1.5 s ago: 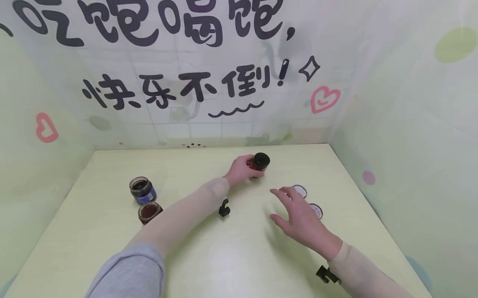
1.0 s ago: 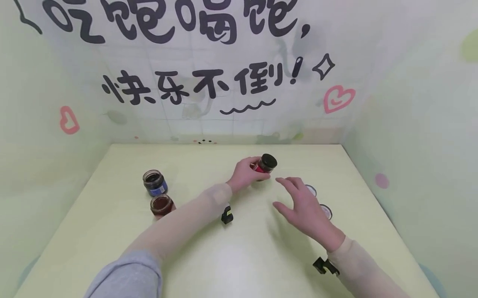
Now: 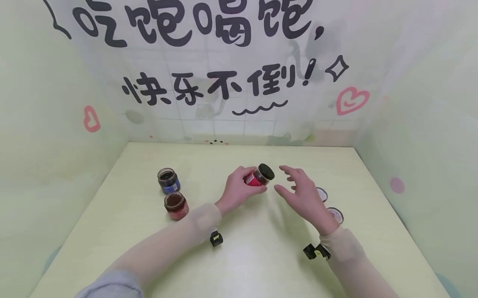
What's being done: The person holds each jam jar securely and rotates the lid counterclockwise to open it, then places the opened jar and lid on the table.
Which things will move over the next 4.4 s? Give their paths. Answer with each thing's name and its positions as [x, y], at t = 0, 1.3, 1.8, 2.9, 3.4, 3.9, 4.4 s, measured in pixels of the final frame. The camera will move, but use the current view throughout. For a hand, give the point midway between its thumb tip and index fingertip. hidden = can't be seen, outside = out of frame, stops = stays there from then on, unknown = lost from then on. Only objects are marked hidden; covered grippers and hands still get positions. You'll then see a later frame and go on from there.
glass jam jar with red label: [258, 177] [239, 196] [240, 200] [240, 207] stops
black jar lid with white inside: [266, 171] [253, 190] [252, 195] [252, 200] stops
left hand: [257, 179] [238, 197] [239, 203] [240, 212] stops
right hand: [271, 176] [242, 185] [240, 190] [239, 194] stops

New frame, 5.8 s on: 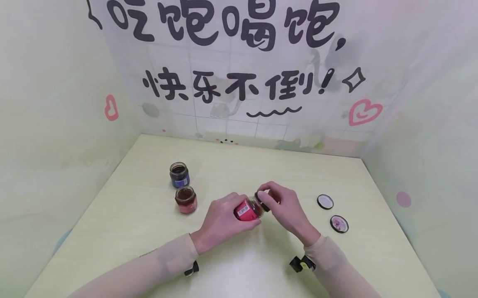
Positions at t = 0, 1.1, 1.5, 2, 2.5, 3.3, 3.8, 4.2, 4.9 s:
black jar lid with white inside: [262, 201] [260, 205] [257, 206] [255, 207] [255, 206] [258, 211] [257, 211] [256, 209] [262, 208]
left hand: [248, 213] [246, 215] [243, 216] [240, 218] [240, 217] [242, 218] [243, 219] [241, 217] [238, 210]
right hand: [251, 193] [249, 201] [246, 203] [245, 206] [246, 206] [246, 206] [245, 208] [244, 206] [251, 205]

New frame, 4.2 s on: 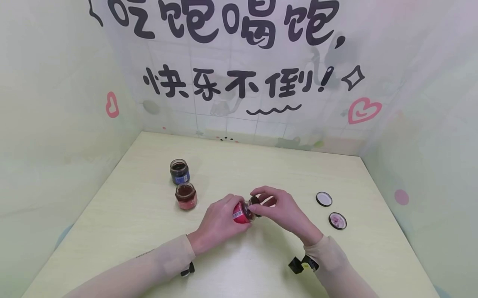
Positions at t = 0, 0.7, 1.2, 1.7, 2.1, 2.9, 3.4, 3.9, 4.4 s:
glass jam jar with red label: [242, 212] [242, 204] [240, 197] [237, 189] [235, 185] [223, 173] [219, 169] stops
black jar lid with white inside: [255, 205] [261, 204] [269, 208] [279, 210] [285, 213] [303, 211] [308, 210] stops
left hand: [241, 213] [237, 207] [236, 199] [235, 190] [233, 186] [221, 170] [217, 168] stops
right hand: [244, 202] [250, 202] [259, 205] [274, 211] [280, 214] [298, 217] [300, 211] [300, 212] [301, 214]

